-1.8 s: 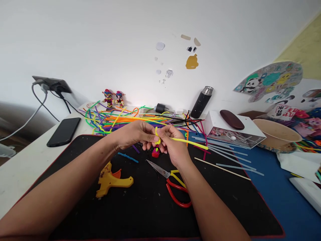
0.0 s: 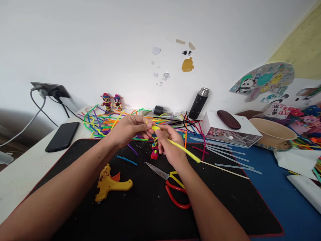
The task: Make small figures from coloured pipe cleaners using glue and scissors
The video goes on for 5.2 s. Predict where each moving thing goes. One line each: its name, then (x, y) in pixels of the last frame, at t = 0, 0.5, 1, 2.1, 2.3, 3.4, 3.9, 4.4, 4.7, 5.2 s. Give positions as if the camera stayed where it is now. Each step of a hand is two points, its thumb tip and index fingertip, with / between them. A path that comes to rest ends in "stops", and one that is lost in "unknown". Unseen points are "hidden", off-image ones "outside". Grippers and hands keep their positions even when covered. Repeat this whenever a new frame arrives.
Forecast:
yellow pipe cleaner: (160, 134) (162, 138) (160, 138) (157, 135) (162, 135) (158, 136) (155, 137) (154, 135) (153, 134) (150, 136)
left hand: (157, 129)/(154, 128) (157, 132)/(152, 132) (157, 133)/(151, 134) (151, 124)/(149, 126) (153, 130)/(150, 131) (157, 131)/(154, 131) (158, 137)/(153, 136) (156, 134)/(152, 134) (155, 134)/(154, 132) (150, 134)/(147, 136)
right hand: (156, 129)/(156, 130) (153, 133)/(151, 137) (150, 136)/(149, 138) (161, 126)/(157, 129) (173, 120)/(173, 121) (165, 125)/(162, 133) (156, 134)/(158, 140) (154, 136)/(154, 135) (154, 137)/(152, 138) (152, 139)/(151, 143)

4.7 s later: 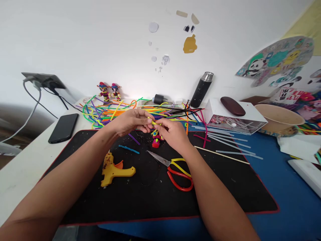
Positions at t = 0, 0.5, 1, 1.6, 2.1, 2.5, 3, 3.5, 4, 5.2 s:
yellow pipe cleaner: (153, 123) (151, 125) (151, 121) (150, 125) (149, 127) (151, 126) (149, 130) (150, 127) (152, 123) (155, 127)
left hand: (155, 123)/(154, 121) (150, 122)/(147, 125) (149, 122)/(155, 120) (148, 120)/(149, 122) (148, 121)/(148, 124) (150, 123)/(150, 123) (150, 127)/(148, 129) (150, 124)/(151, 124) (151, 124)/(152, 121) (158, 126)/(155, 125)
right hand: (155, 125)/(153, 127) (152, 128)/(152, 132) (154, 126)/(152, 128) (152, 128)/(152, 132) (151, 130)/(150, 133) (153, 128)/(151, 131) (151, 131)/(149, 134) (152, 129)/(150, 131) (154, 127)/(152, 128) (157, 127)/(156, 128)

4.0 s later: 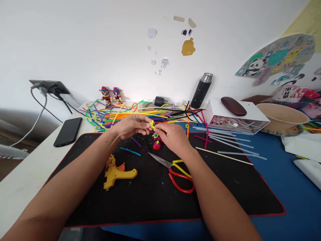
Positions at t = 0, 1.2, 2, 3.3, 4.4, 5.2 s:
yellow pipe cleaner: (152, 125) (156, 129) (154, 128) (151, 127) (150, 128) (146, 133)
left hand: (152, 127)/(153, 124) (158, 129)/(156, 128) (157, 130)/(156, 128) (117, 93)/(115, 87) unknown
right hand: (155, 129)/(153, 130) (158, 130)/(157, 130) (156, 132)/(154, 133) (152, 131)/(151, 132) (151, 132)/(151, 133) (148, 136)/(148, 137)

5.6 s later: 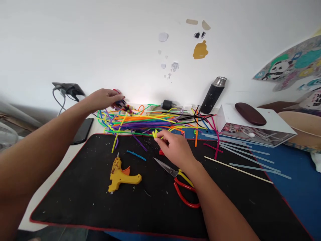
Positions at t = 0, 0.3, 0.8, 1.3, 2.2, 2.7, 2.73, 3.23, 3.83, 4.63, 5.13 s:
yellow pipe cleaner: (155, 135) (157, 132) (147, 144) (141, 151) (142, 152) (142, 153) (142, 153) (141, 151) (148, 140) stops
pipe cleaner figure with purple-pink hat: (123, 106) (138, 143) (139, 147) (139, 147) (139, 148) (140, 148) (140, 148) (139, 147) (147, 137) stops
pipe cleaner figure with red and blue cap: (115, 98) (115, 98) (115, 98) (115, 98) (115, 98) (115, 98) (115, 98) (115, 98) (115, 98) (117, 98) (112, 90)
left hand: (124, 98)/(121, 104) (144, 131)/(135, 135) (151, 133)/(140, 140) (149, 136)/(138, 142) (150, 136)/(138, 143) (149, 137)/(141, 144) (149, 137)/(140, 144) (150, 137)/(138, 143) (155, 128)/(144, 133) (124, 97)/(117, 93) (116, 88)/(114, 91)
right hand: (156, 139)/(156, 140) (158, 136)/(159, 136) (149, 147)/(148, 147) (144, 153)/(144, 154) (144, 154)/(146, 156) (144, 155)/(147, 156) (144, 155)/(147, 156) (144, 153)/(144, 154) (150, 143)/(149, 144) (148, 146)/(147, 148) (148, 145)/(147, 145)

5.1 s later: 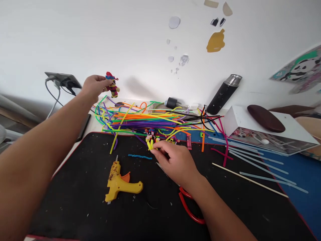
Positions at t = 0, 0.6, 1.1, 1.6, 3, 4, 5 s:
yellow pipe cleaner: (150, 145) (157, 140) (149, 147) (141, 157) (135, 167) (134, 167) (132, 167)
pipe cleaner figure with red and blue cap: (112, 84) (140, 172) (142, 160) (140, 163) (130, 156) hidden (132, 152)
left hand: (117, 83)/(114, 86) (149, 161)/(140, 158) (145, 148)/(134, 154) (146, 149)/(137, 150) (139, 150)/(132, 150) unknown
right hand: (153, 150)/(151, 150) (158, 145)/(157, 145) (152, 152)/(149, 152) (145, 160)/(143, 161) (140, 167)/(139, 169) (140, 167)/(138, 168) (140, 168)/(136, 167)

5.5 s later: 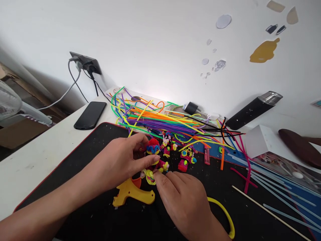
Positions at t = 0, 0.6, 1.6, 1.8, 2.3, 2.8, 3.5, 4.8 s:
yellow pipe cleaner: (150, 175) (150, 176) (170, 158) (176, 153) (190, 149) (187, 152) (190, 159) (184, 159)
pipe cleaner figure with red and blue cap: (154, 159) (154, 159) (157, 170) (168, 190) stops
left hand: (159, 157)/(144, 153) (158, 157)/(146, 153) (158, 144)/(147, 144) (168, 148)/(160, 146) (208, 159)/(193, 153) (195, 149)/(185, 150) (196, 156)/(187, 152) (194, 160)/(175, 159)
right hand: (160, 180)/(154, 177) (159, 178)/(154, 176) (175, 164)/(170, 165) (180, 161)/(175, 161) (192, 154)/(186, 155) (192, 154)/(186, 150) (198, 154)/(190, 159) (186, 157)/(181, 161)

